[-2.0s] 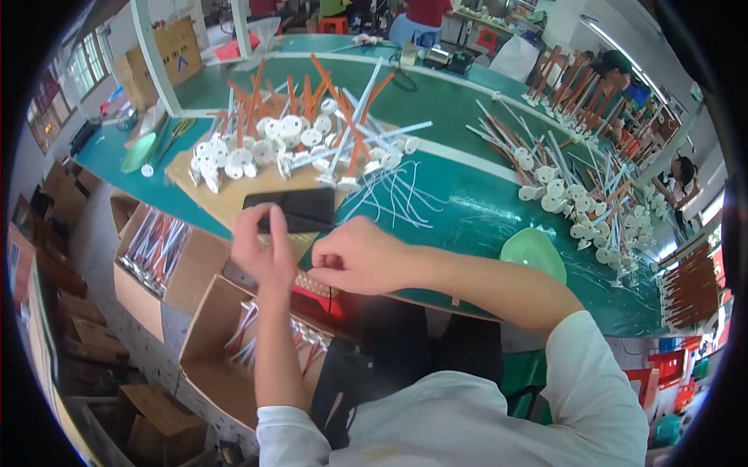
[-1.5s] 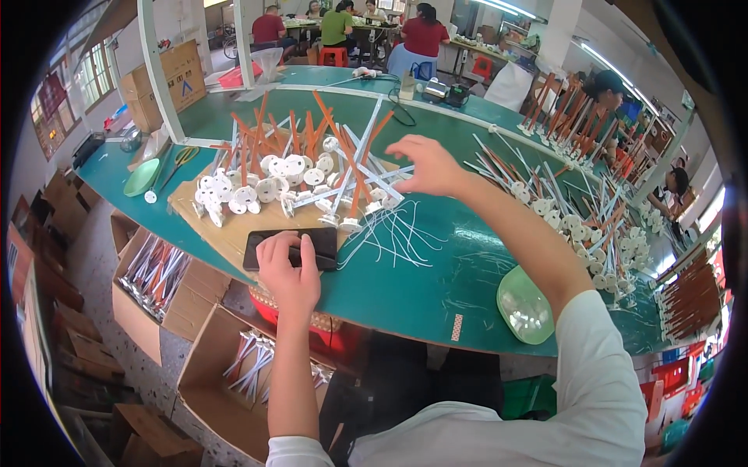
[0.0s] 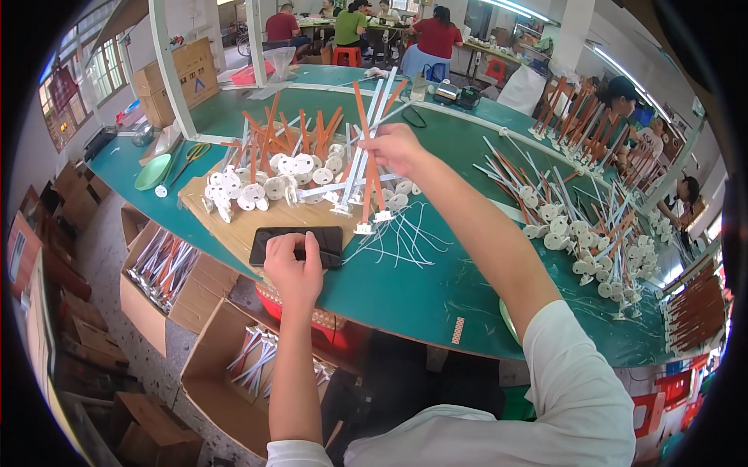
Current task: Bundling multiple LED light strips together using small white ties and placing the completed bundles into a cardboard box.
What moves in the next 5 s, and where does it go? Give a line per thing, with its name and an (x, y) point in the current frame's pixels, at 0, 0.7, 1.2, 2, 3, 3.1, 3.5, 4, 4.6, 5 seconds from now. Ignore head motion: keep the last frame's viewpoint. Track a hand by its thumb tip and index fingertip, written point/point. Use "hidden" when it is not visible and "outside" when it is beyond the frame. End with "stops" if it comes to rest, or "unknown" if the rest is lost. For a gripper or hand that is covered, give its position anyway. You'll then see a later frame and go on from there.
bundle of LED strips: (368, 158) (395, 117) (467, 102) (565, 174) (521, 175) (519, 175) (502, 181) (524, 197) (565, 162) (581, 161)
single orange LED strip: hidden hidden hidden hidden hidden hidden hidden (478, 267) (482, 262) (505, 243)
left hand: (309, 234)/(304, 240) (310, 234)/(303, 241) (345, 212)/(317, 191) (509, 221)/(513, 194) (505, 205)/(491, 207) (497, 203)/(486, 205) (489, 210)/(481, 207) (498, 227)/(489, 209) (462, 311)/(447, 305) (505, 275)/(487, 280)
right hand: (360, 144)/(363, 140) (387, 103)/(382, 96) (445, 88)/(437, 85) (531, 145)/(516, 132) (495, 174)/(489, 161) (493, 186)/(494, 170) (494, 190)/(499, 185) (488, 177)/(498, 174) (548, 128)/(537, 140) (562, 122)/(550, 131)

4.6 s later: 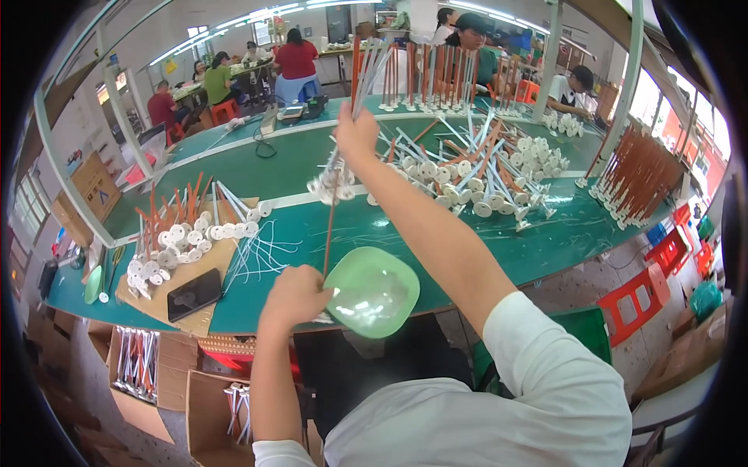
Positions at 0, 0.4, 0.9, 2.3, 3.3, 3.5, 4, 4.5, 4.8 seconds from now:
bundle of LED strips: (352, 123) (358, 113) (400, 70) (311, 179) (315, 163) (323, 167) (324, 151) (315, 161) (330, 156)
single orange LED strip: (328, 245) (344, 219) (255, 227) (239, 215) hidden hidden hidden hidden hidden
left hand: (330, 294)/(318, 294) (358, 246)/(345, 258) (280, 257)/(290, 280) (255, 207)/(238, 211) (316, 182)/(315, 180) (339, 181)/(314, 158) (339, 133)/(329, 141) (294, 95)/(299, 98) (331, 81)/(330, 88)
right hand: (340, 102)/(342, 117) (346, 90)/(344, 104) (413, 40)/(398, 52) (291, 175)/(302, 187) (299, 183)/(300, 153) (302, 158)/(311, 153) (274, 118)/(293, 59) (246, 140)/(292, 120) (259, 112)/(271, 71)

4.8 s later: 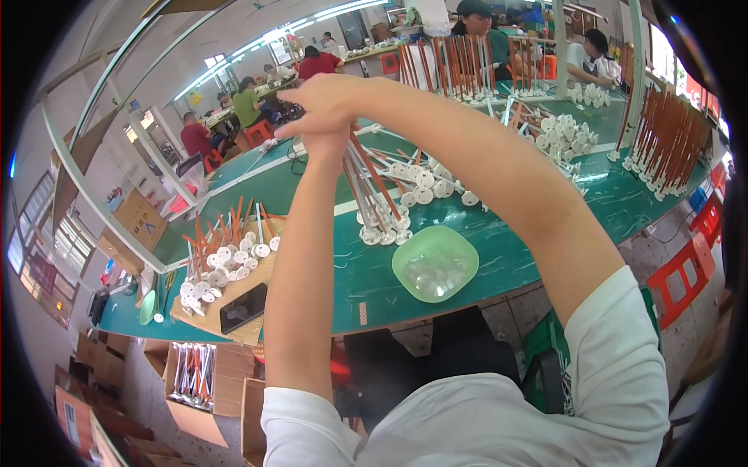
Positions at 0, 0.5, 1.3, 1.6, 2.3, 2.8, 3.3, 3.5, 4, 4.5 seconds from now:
bundle of LED strips: (356, 169) (341, 155) (343, 166) (345, 167) (293, 224) (240, 352) (293, 365) (316, 363) (373, 349) (393, 345)
small white twist tie: hidden hidden hidden hidden hidden (304, 253) (328, 262) (325, 268) (373, 351) (390, 356)
left hand: (344, 99)/(345, 105) (321, 70)/(323, 91) (367, 179)/(362, 168) (363, 171)/(360, 158) (290, 205)/(306, 217) (206, 341)/(230, 338) (282, 366)/(295, 342) (310, 365)/(322, 336) (371, 358)/(396, 335) (388, 351)/(412, 338)
right hand: (280, 141)/(286, 100) (325, 121)/(329, 87) (311, 126)/(313, 145) (311, 139)/(322, 146) (245, 205)/(280, 187) (316, 255)/(322, 247) (348, 260)/(353, 264) (341, 263)/(345, 265) (401, 336)/(395, 337) (412, 334)/(405, 333)

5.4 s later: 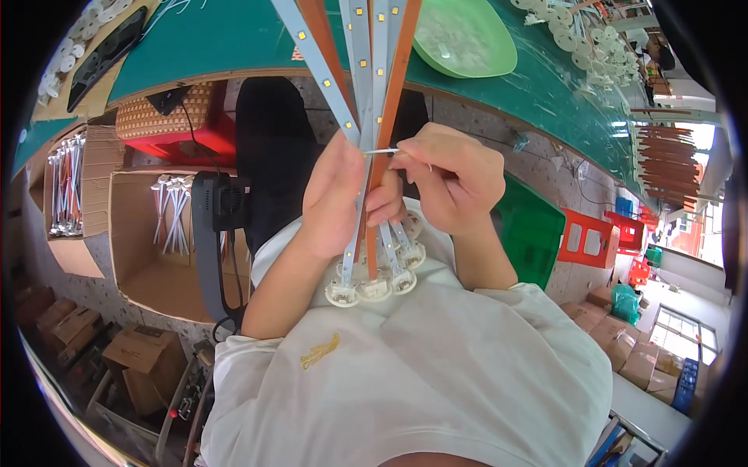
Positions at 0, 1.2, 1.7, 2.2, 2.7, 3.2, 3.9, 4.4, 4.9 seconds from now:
bundle of LED strips: (369, 146) (337, 135) (347, 138) (339, 129) (336, 123) (332, 124) (331, 125) (337, 127) (325, 126)
small white twist tie: (376, 152) (353, 155) (359, 162) (359, 149) (349, 145) (346, 141) (343, 141) (346, 145) (334, 139)
left hand: (355, 145)/(394, 136) (331, 133)/(351, 165) (342, 135)/(364, 166) (339, 135)/(349, 152) (330, 126)/(337, 136) (329, 123)/(333, 132) (330, 128)/(332, 134) (337, 131)/(339, 129) (321, 122)/(332, 124)
right hand: (408, 148)/(409, 145) (383, 178)/(389, 157) (369, 167)/(372, 148) (365, 141)/(364, 163) (351, 152)/(351, 134) (366, 129)/(355, 135) (353, 146)/(344, 141) (354, 158)/(345, 164) (355, 157)/(351, 141)

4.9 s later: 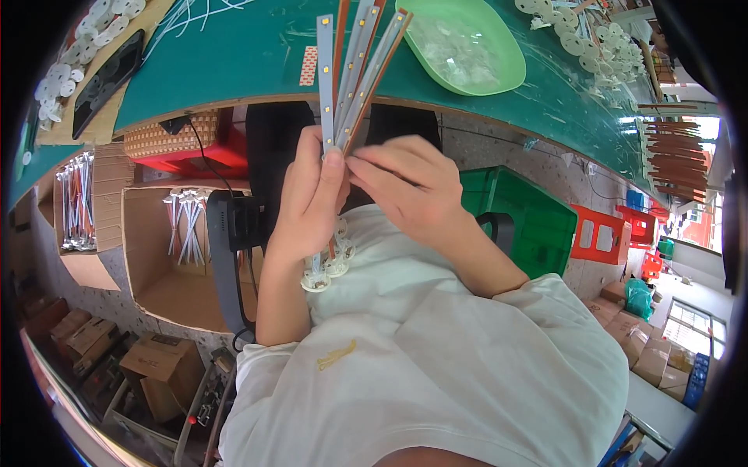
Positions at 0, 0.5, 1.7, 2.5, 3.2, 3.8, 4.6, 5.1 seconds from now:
bundle of LED strips: (337, 146) (242, 76) (80, 418) (157, 272) (246, 262) (246, 261) (170, 264) (170, 264)
small white twist tie: (346, 159) (356, 183) hidden hidden hidden hidden hidden hidden
left hand: (332, 143)/(343, 143) (332, 166)/(368, 141) (88, 292)/(96, 282) (171, 267)/(181, 265) (282, 263)/(278, 257) (281, 264)/(273, 262) (226, 236)/(238, 226) (263, 271)/(219, 248)
right hand: (368, 176)/(363, 162) (370, 185)/(368, 183) (88, 259)/(72, 223) (196, 167)/(175, 165) (198, 154)/(185, 148) (198, 156)/(180, 152) (199, 172)/(194, 166) unknown

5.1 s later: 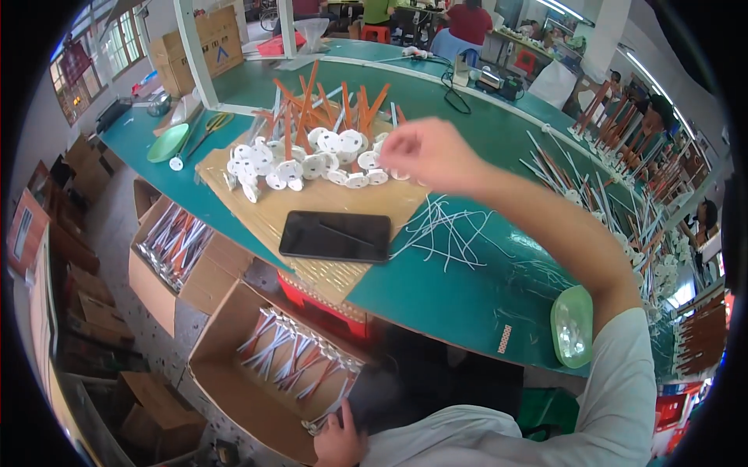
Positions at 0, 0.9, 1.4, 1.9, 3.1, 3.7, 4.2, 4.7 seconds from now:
bunch of LED strips: (306, 123) (303, 114) (326, 102) (416, 78) (568, 179) (691, 264) hidden hidden
small handful of LED strips: (420, 141) (420, 141) (420, 141) (420, 141) (420, 141) (420, 141) (433, 139) (442, 131)
left hand: (367, 430)/(341, 400) (368, 429)/(346, 396) (367, 429)/(346, 398) (371, 425)/(343, 393) (359, 429)/(334, 392) (436, 162)/(421, 142) (435, 145)/(423, 138) (443, 133)/(434, 133)
right hand: (383, 162)/(387, 162) (288, 122)/(299, 120) (312, 93)/(316, 96) (396, 40)/(383, 63) (560, 170)/(568, 184) unknown

